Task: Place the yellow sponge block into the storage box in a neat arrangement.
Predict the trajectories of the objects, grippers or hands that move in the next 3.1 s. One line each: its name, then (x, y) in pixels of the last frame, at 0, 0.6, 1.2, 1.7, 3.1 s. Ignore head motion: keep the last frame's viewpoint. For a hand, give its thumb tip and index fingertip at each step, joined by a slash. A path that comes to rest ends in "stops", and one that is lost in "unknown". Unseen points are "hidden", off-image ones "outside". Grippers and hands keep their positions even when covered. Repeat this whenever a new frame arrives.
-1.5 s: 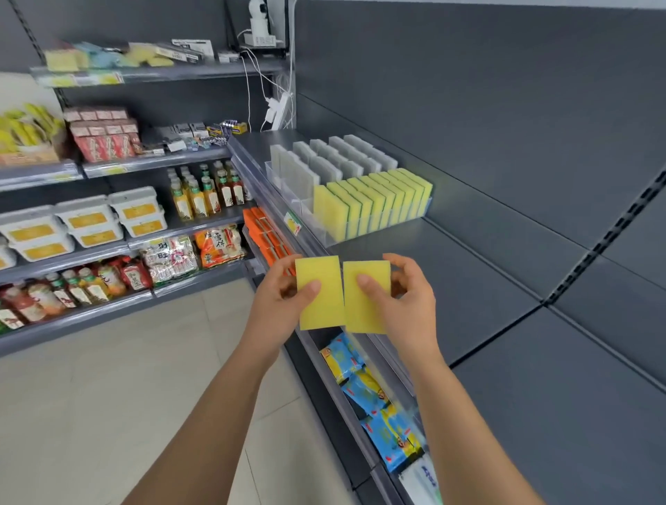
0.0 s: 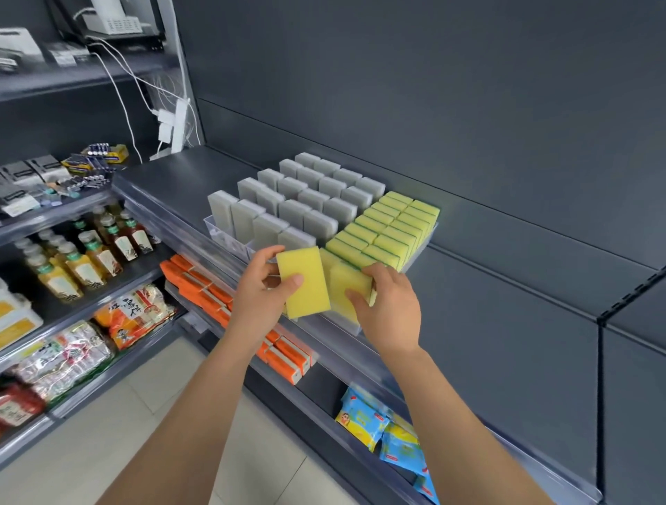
yellow sponge block: (303, 281) (305, 266) (314, 261) (321, 266) (317, 282)
left hand: (300, 275)/(288, 247) (301, 268)/(298, 234) (310, 260)/(317, 232) (314, 263)/(323, 234) (289, 294)/(316, 261)
right hand: (350, 289)/(364, 275) (356, 298)/(362, 292) (351, 294)/(359, 294) (353, 298)/(357, 293) (349, 299)/(354, 281)

